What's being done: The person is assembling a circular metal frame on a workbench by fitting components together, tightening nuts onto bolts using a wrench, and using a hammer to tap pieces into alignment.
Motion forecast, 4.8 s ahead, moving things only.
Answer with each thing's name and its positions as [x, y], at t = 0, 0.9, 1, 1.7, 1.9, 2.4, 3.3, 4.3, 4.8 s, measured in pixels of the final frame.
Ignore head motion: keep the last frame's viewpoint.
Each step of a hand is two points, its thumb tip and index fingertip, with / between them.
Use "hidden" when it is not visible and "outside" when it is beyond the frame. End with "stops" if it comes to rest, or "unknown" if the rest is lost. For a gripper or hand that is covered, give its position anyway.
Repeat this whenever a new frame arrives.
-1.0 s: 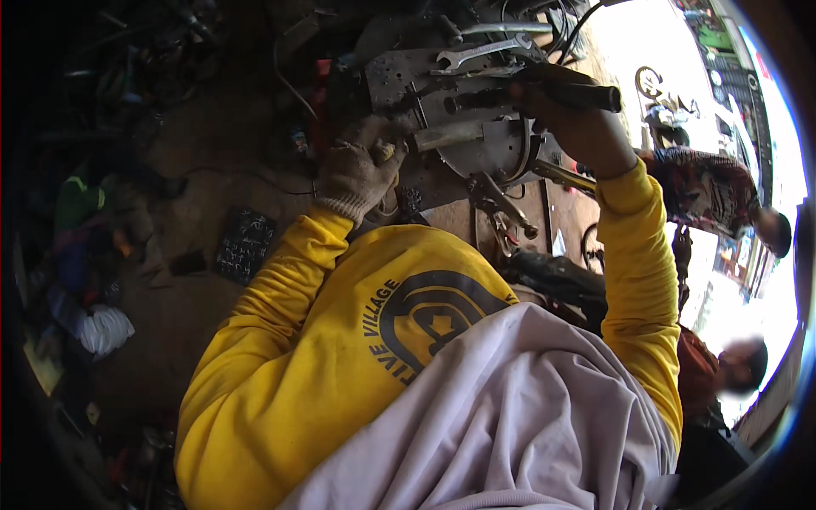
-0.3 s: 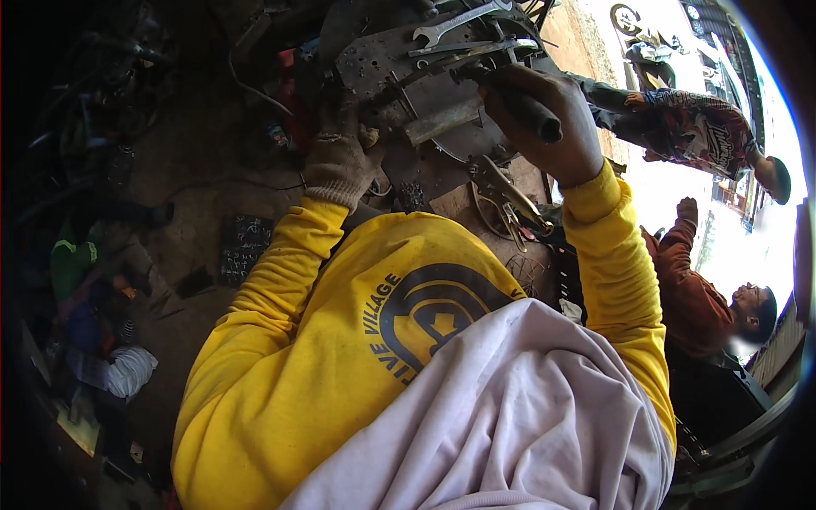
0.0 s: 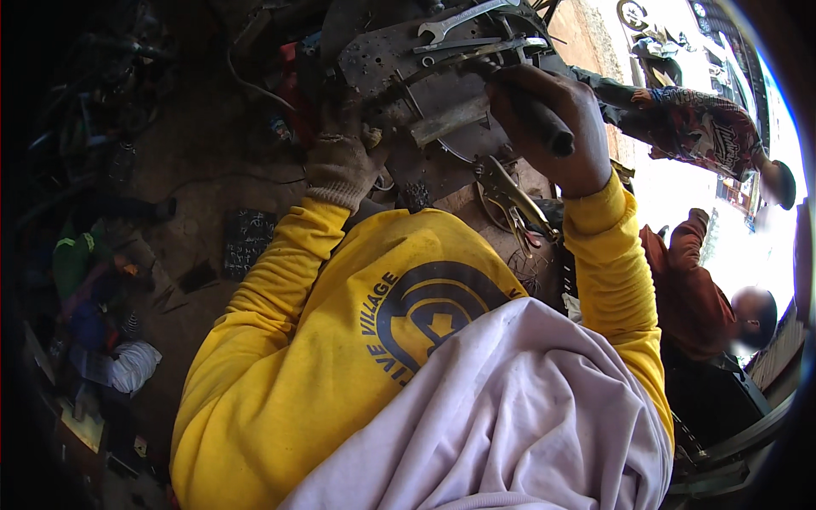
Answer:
hammer with metal pipe handle: [523, 105] [534, 105] [525, 110] [537, 109] [506, 132] [517, 120] [525, 120] [492, 140] [476, 153]
left hand: [395, 133]/[356, 85] [394, 137]/[359, 93] [395, 136]/[360, 92] [394, 134]/[362, 93] [394, 136]/[362, 93] [393, 133]/[362, 93] [394, 136]/[366, 96] [418, 163]/[400, 141] [369, 119]/[356, 78]
right hand: [496, 101]/[494, 87] [508, 102]/[514, 82] [498, 114]/[505, 91] [511, 101]/[511, 91] [494, 108]/[491, 98] [488, 134]/[486, 122] [498, 114]/[496, 101] [499, 162]/[492, 142] [492, 184]/[482, 167]

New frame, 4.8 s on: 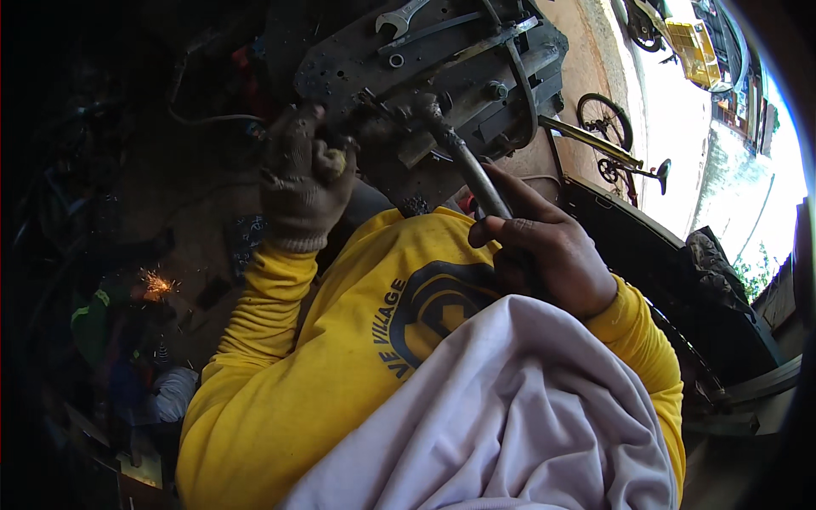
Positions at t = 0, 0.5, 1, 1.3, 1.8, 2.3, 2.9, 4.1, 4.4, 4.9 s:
hammer with metal pipe handle: [472, 176] [506, 140] [471, 158] [484, 151] [456, 180] [492, 152] [469, 172] [536, 153] [537, 176] [675, 214]
left hand: [345, 145]/[317, 106] [339, 120]/[316, 86] [342, 118]/[320, 89] [343, 119]/[318, 84] [330, 114]/[303, 71] [331, 113]/[313, 71] [344, 114]/[313, 73] [333, 124]/[309, 80] [362, 127]/[356, 90] [369, 121]/[352, 80]
right hand: [494, 223]/[479, 182] [513, 194]/[512, 147] [507, 196]/[506, 148] [503, 208]/[501, 167] [481, 229]/[484, 177] [515, 232]/[522, 177] [493, 241]/[487, 180] [563, 223]/[553, 172] [593, 260]/[576, 198] [654, 288]/[666, 229]

